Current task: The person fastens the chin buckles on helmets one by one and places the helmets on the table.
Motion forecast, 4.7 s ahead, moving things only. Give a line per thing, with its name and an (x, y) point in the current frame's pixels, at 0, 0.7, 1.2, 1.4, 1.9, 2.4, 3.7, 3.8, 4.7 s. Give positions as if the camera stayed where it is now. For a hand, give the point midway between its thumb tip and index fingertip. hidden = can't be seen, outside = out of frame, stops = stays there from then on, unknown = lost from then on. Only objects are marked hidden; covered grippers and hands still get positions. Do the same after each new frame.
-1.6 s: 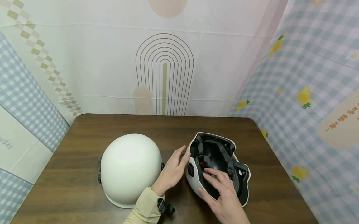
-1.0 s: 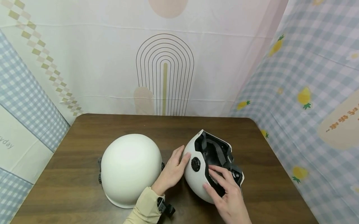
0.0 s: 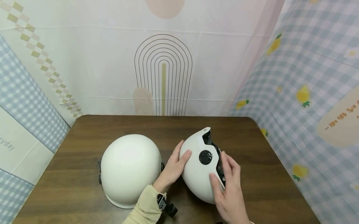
white helmet with black lining: (203, 167) (204, 167) (205, 166) (206, 166) (209, 166) (211, 166) (214, 165) stops
right hand: (216, 164) (220, 163) (225, 159) (229, 158) (235, 154) (237, 154) (244, 154) (244, 154) (240, 154)

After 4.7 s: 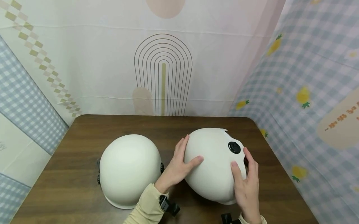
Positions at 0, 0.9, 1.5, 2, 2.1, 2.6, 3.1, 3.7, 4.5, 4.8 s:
right hand: (239, 154) (244, 156) (245, 157) (246, 157) (246, 158) (245, 160) (244, 160) (246, 163) (245, 166) (245, 168)

